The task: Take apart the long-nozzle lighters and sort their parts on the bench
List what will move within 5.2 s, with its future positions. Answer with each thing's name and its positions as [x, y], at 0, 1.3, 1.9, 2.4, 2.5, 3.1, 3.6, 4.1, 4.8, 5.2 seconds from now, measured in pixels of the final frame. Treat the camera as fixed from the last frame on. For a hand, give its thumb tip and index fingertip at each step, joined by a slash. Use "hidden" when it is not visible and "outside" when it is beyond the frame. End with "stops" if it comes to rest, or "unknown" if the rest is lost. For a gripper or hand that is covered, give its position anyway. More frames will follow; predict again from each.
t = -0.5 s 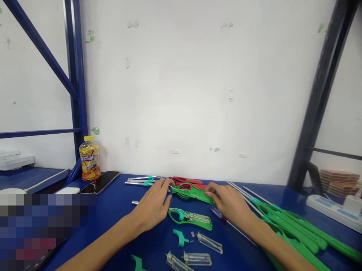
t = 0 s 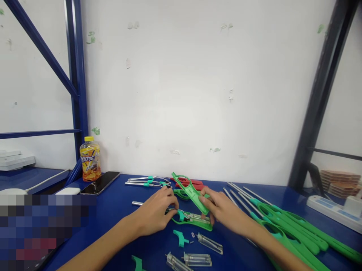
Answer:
green lighter shell half: [192, 194] [190, 198] [190, 198] [190, 195] [193, 194] [196, 187] [191, 205] [191, 208] [192, 203] [210, 184]
metal nozzle tube with teal collar and wires: [138, 204] [134, 205] [134, 205] [132, 207] [133, 207] [136, 207] [136, 209] [136, 208] [137, 209] [166, 213]
teal plastic trigger: [180, 215] [178, 217] [179, 215] [177, 228] stops
clear plastic fuel tank: [197, 218] [197, 218] [197, 218] [197, 218] [197, 218] [198, 216] [192, 214] [187, 208] [189, 203] hidden
left hand: [176, 211]/[178, 212] [169, 199]/[169, 206] [172, 210]/[173, 213] [173, 211]/[173, 217] [175, 210]/[175, 216] [179, 209]/[176, 219] [179, 206]/[183, 212] [182, 205]/[181, 214] [174, 207]/[182, 208] [169, 197]/[170, 203]
right hand: [199, 197]/[202, 204] [197, 200]/[203, 209] [197, 200]/[203, 209] [200, 198]/[199, 203] [201, 197]/[199, 202] [195, 207]/[199, 203] [198, 212]/[200, 212] [207, 212]/[197, 211] [211, 207]/[195, 205] [219, 191]/[211, 192]

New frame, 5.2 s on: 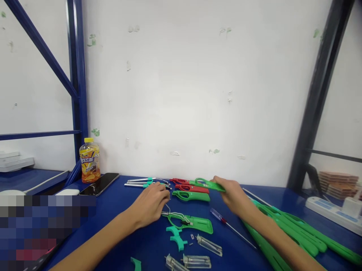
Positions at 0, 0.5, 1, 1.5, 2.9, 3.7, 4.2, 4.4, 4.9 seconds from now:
green lighter shell half: [209, 184] [197, 203] [196, 203] [198, 197] [192, 215] [192, 215] [189, 214] [191, 205] [193, 201]
green lighter shell half: [192, 223] [192, 223] [194, 223] [197, 223] [186, 211] [184, 209] [184, 210] [186, 200] [188, 196]
metal nozzle tube with teal collar and wires: [165, 214] [136, 209] [137, 209] [139, 209] [135, 211] [138, 205] [128, 200] [125, 198] [134, 195]
clear plastic fuel tank: hidden hidden hidden [195, 204] [202, 253] stops
left hand: [168, 198]/[169, 204] [183, 208]/[182, 212] [182, 209]/[182, 215] [185, 222]/[187, 232] [170, 207]/[173, 213] [163, 201]/[172, 200] [147, 201]/[161, 191] [144, 202]/[157, 189] [163, 189]/[169, 188]
right hand: [218, 191]/[210, 192] [198, 205]/[200, 210] [204, 206]/[202, 211] [201, 200]/[201, 206] [202, 220]/[205, 217] [200, 219]/[205, 218] [203, 217]/[204, 217] [207, 210]/[204, 209] [210, 206]/[204, 204]

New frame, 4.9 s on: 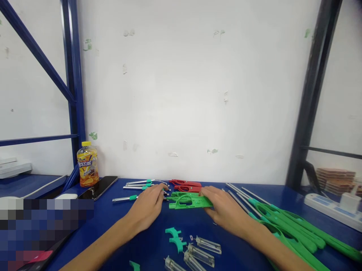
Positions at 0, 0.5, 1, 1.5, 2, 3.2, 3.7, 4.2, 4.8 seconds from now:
green lighter shell half: [192, 202] [191, 198] [191, 197] [192, 204] [194, 197] [194, 198] [193, 202] [191, 209] [190, 212]
green lighter shell half: [187, 197] [186, 193] [185, 185] [187, 187] [188, 188] [187, 199] [187, 205] [187, 212] [185, 215]
left hand: [162, 192]/[168, 190] [170, 187]/[171, 191] [165, 179]/[168, 180] [170, 181]/[172, 182] [170, 182]/[175, 182] [180, 191]/[181, 193] [178, 197]/[175, 198] [175, 204]/[175, 206] [170, 205]/[171, 206]
right hand: [209, 207]/[203, 205] [205, 204]/[202, 200] [195, 204]/[196, 194] [192, 213]/[196, 193] [195, 200]/[200, 191] [195, 201]/[197, 189] [197, 211]/[192, 197] [195, 218]/[193, 204] [195, 219]/[193, 206]

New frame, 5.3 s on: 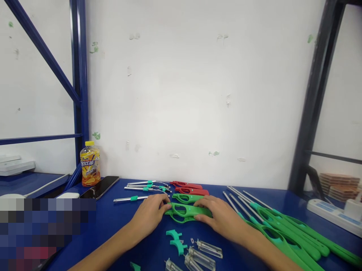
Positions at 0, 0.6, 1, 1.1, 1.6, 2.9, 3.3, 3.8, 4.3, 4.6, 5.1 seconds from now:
green lighter shell half: [187, 216] [189, 216] [190, 217] [190, 216] [193, 211] stops
small screwdriver with red and blue handle: [235, 233] [235, 233] [235, 233] [235, 233] [235, 233] [230, 235] [231, 240] [231, 224] [231, 197] [229, 203] [227, 200]
left hand: [171, 205]/[171, 207] [172, 208]/[173, 210] [171, 209]/[170, 209] [169, 209]/[170, 206] [169, 208]/[171, 203] [168, 209]/[171, 205] [168, 209]/[171, 206] [168, 209]/[171, 206] [168, 209]/[172, 206] [173, 204]/[176, 207] [199, 226]/[209, 216]
right hand: [196, 217]/[194, 208] [197, 220]/[195, 211] [197, 220]/[195, 210] [198, 220]/[196, 208] [202, 213]/[205, 212] [222, 208]/[224, 211] [215, 223]/[218, 224] [212, 196]/[211, 204] [232, 209]/[234, 206] [233, 207]/[232, 207] [231, 201]/[231, 198]

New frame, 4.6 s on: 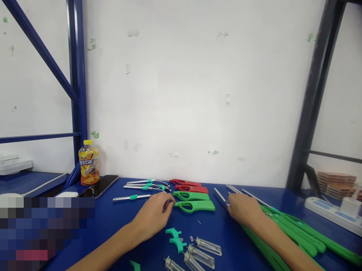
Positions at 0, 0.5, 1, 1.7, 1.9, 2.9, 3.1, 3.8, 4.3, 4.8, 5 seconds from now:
small screwdriver with red and blue handle: [228, 202] [227, 198] [226, 198] [212, 203] [212, 203] [234, 189] [233, 189] [238, 187] [208, 201] [220, 177] [216, 186]
green long-nozzle lighter: [251, 234] [253, 236] [258, 239] [197, 199] [191, 200] [185, 203] [186, 203] [184, 204] [184, 204] [180, 194] [180, 196]
left hand: [172, 203]/[176, 206] [199, 225]/[208, 214] [190, 208]/[200, 229] [181, 210]/[199, 207] [164, 196]/[183, 195] [175, 203]/[177, 208] [176, 204]/[177, 210] [179, 209]/[181, 211] [181, 210]/[185, 207] [170, 197]/[172, 198] [168, 199]/[172, 200]
right hand: [232, 205]/[231, 205] [230, 200]/[230, 196] [229, 199]/[229, 197] [198, 216]/[201, 216] [202, 216]/[201, 201] [210, 211]/[215, 213] [212, 209]/[213, 209] [214, 205]/[213, 203] [202, 209]/[202, 199] [215, 178]/[213, 181] [217, 177]/[216, 181]

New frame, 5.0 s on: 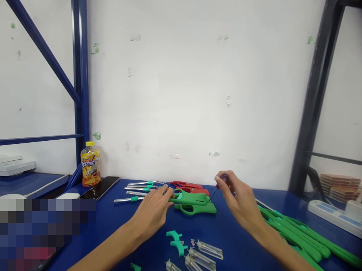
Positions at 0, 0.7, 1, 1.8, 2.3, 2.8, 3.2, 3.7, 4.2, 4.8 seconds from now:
small screwdriver with red and blue handle: [217, 188] [215, 192] [209, 200] [205, 200] [207, 203] stops
green long-nozzle lighter: [181, 198] [182, 209] [180, 213] [181, 223] stops
left hand: [169, 201]/[173, 202] [173, 210]/[175, 210] [172, 214]/[172, 214] [171, 227]/[168, 226] stops
right hand: [218, 179]/[217, 183] [212, 183]/[211, 188] [207, 188]/[207, 193] [202, 193]/[201, 189] [205, 187]/[204, 191] [205, 188]/[203, 194] [206, 185]/[203, 193] [208, 185]/[205, 188] [209, 184]/[203, 184] [197, 203]/[198, 213]

